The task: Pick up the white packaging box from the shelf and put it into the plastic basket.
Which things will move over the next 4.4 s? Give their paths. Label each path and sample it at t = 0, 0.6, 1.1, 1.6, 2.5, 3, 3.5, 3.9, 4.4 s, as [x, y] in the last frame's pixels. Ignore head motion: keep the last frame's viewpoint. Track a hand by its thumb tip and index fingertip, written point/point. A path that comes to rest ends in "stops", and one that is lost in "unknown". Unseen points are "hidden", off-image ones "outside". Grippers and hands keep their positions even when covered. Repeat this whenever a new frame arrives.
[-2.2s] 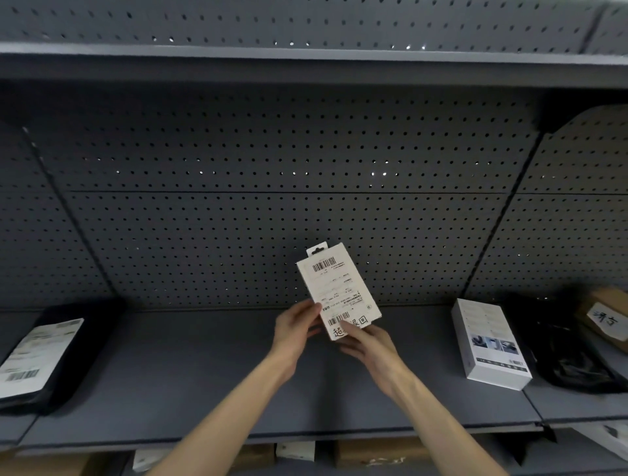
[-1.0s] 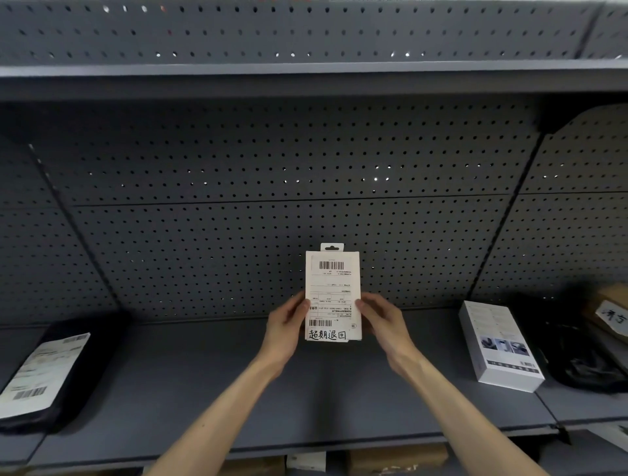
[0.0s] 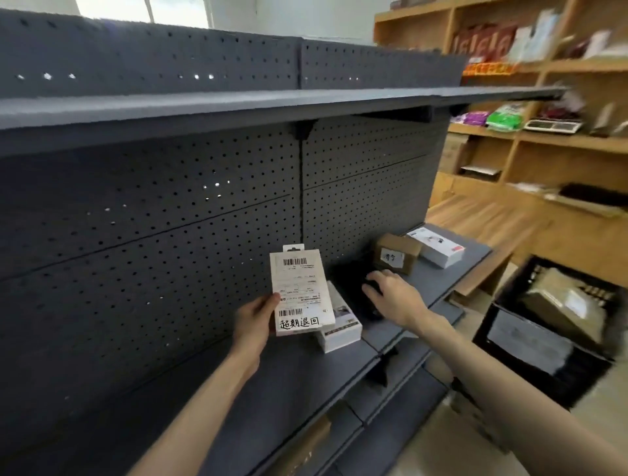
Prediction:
flat white box with hang tab and shipping label: [301, 291] [563, 232] outside outside [605, 284] [617, 279] hidden hidden hidden
left hand: [278, 297]/[284, 297] [514, 241]/[521, 241] [596, 236]/[602, 235] [603, 226]/[610, 229] [580, 290]/[582, 293] [580, 247]/[574, 247] [488, 198]/[478, 196] [410, 228]/[394, 228] [350, 276]/[330, 279]
right hand: [364, 284]/[367, 280] outside outside outside [608, 294]/[599, 300] [596, 251]/[592, 258] [498, 194]/[496, 199] [431, 214]/[428, 217] [377, 241]/[376, 246]

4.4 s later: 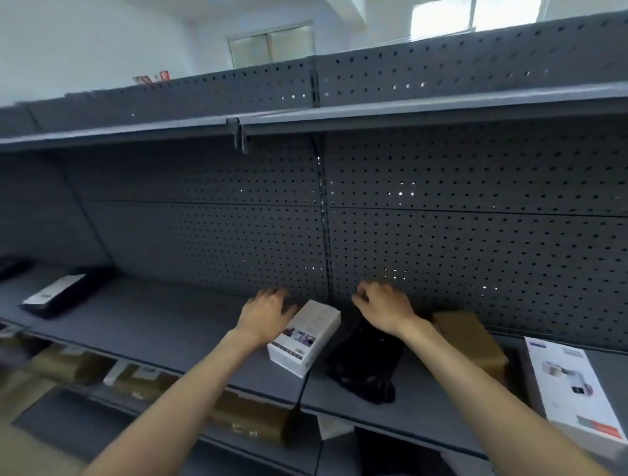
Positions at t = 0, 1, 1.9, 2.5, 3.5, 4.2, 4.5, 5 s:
thick white box with photo strip and shipping label: [305, 337] [299, 335] [269, 317] [264, 324] [262, 270] [256, 255] [258, 256] [327, 271]
left hand: [294, 304]/[287, 296] [280, 334]/[289, 319] [260, 311]/[268, 297] [244, 315]/[253, 322] [237, 288]/[244, 273] [229, 267]/[235, 250] [228, 268]/[235, 251] [292, 280]/[301, 261]
right hand: [354, 292]/[362, 300] [305, 337]/[309, 345] [268, 310]/[273, 299] [271, 326]/[270, 336] [263, 287]/[267, 276] [256, 272]/[261, 261] [257, 272]/[261, 262] [365, 310]/[377, 311]

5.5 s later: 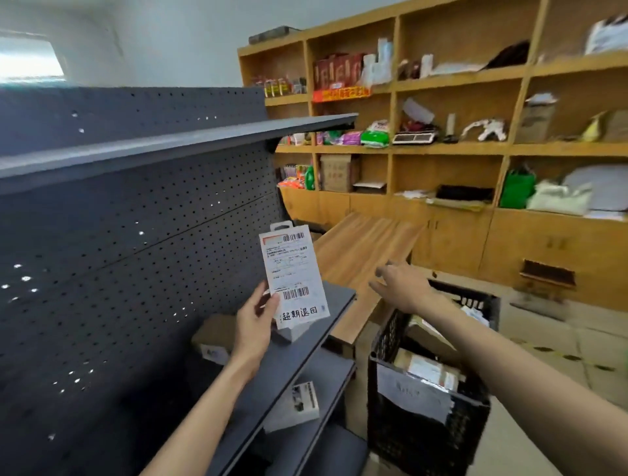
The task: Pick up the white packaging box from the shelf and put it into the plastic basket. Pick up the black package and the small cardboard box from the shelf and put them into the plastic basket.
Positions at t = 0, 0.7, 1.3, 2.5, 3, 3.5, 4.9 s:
thick white box with photo strip and shipping label: [293, 276] [439, 252] [449, 264] [446, 329] [446, 329] hidden hidden
black plastic package with white label: [157, 412] [157, 412] [157, 412] [157, 412] [157, 412] [157, 412] [177, 403]
left hand: [277, 297]/[276, 279] [434, 254]/[431, 237] [439, 251]/[443, 240] [428, 273]/[427, 277] [344, 242]/[340, 249] [244, 281]/[227, 282] [171, 417]/[145, 418]
right hand: [368, 278]/[378, 277] [512, 257]/[521, 259] [493, 257]/[499, 264] [449, 272]/[448, 279] [369, 238]/[367, 237] [288, 266]/[287, 266] [188, 394]/[197, 379]

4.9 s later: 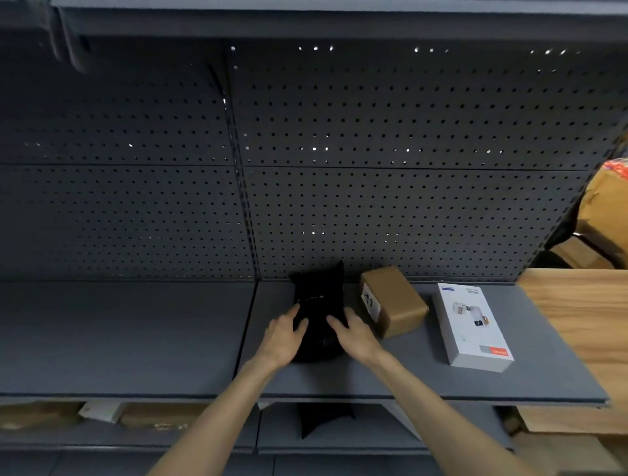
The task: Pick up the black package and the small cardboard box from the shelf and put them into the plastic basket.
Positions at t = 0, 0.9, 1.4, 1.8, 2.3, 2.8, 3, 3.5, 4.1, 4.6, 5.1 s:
black plastic package with white label: [318, 312] [320, 316] [311, 331] [311, 312] [309, 283] [320, 304] [322, 300] [327, 283] [324, 273] [294, 309] [287, 320]
left hand: [307, 319]/[296, 301] [300, 306]/[304, 283] [297, 324]/[295, 336] [293, 312]/[296, 298] [293, 276]/[300, 255] [323, 279]/[334, 266] [317, 271]/[318, 245] [303, 269]/[266, 253] [303, 282]/[305, 269] [274, 308]/[273, 304] [269, 316]/[264, 299]
right hand: [327, 315]/[343, 307] [345, 310]/[342, 317] [330, 328]/[329, 334] [331, 317]/[329, 314] [342, 272]/[363, 253] [330, 288]/[330, 264] [333, 287]/[334, 272] [340, 281]/[343, 279] [338, 277]/[335, 272] [309, 307]/[307, 302] [309, 314]/[317, 307]

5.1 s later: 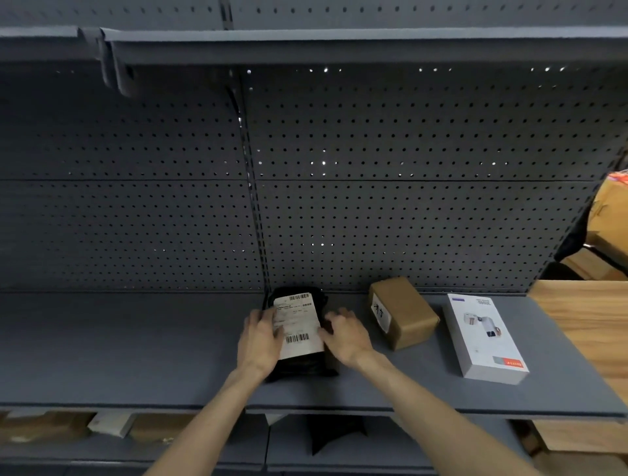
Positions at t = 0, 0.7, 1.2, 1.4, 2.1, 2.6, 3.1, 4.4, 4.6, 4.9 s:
small brown cardboard box: [403, 312] [425, 312] [415, 309] [402, 308] [408, 314] [399, 311] [397, 316] [412, 302] [428, 256] [454, 199]
left hand: [280, 327]/[274, 310] [409, 304]/[399, 282] [399, 298]/[380, 292] [386, 295]/[365, 299] [372, 307]/[375, 290] [378, 295]/[363, 293] [373, 316]/[372, 319] [389, 304]/[376, 296] [399, 260]/[384, 246] [414, 210]/[406, 194]
right hand: [320, 325]/[327, 318] [436, 304]/[440, 297] [414, 303]/[410, 315] [413, 311]/[408, 318] [418, 315]/[408, 322] [406, 322]/[400, 326] [405, 323]/[405, 317] [423, 305]/[418, 303] [437, 263]/[430, 253] [464, 209]/[454, 200]

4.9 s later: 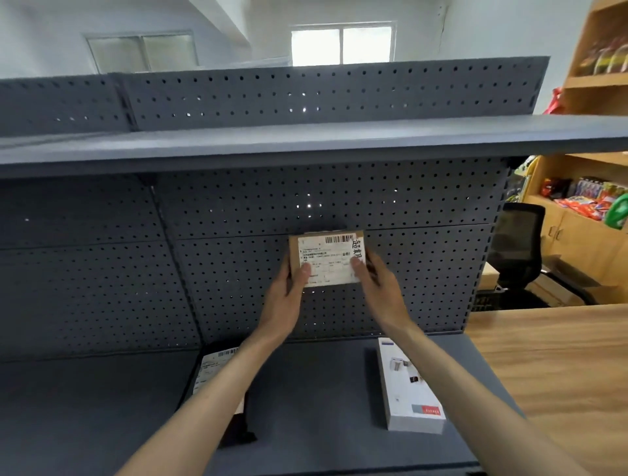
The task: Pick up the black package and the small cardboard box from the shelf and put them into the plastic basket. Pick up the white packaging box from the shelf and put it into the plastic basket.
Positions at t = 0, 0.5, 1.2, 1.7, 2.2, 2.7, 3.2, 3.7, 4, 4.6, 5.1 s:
small brown cardboard box: [328, 258] [329, 259] [403, 286] outside outside outside outside outside outside outside hidden
left hand: [308, 266]/[306, 250] [308, 266]/[300, 248] [379, 286]/[377, 273] outside outside outside outside outside outside [536, 378]/[519, 358] [372, 355]/[357, 332]
right hand: [356, 262]/[349, 253] [357, 261]/[353, 250] [433, 292]/[431, 281] outside outside outside outside outside outside [592, 397]/[588, 401] [422, 356]/[423, 350]

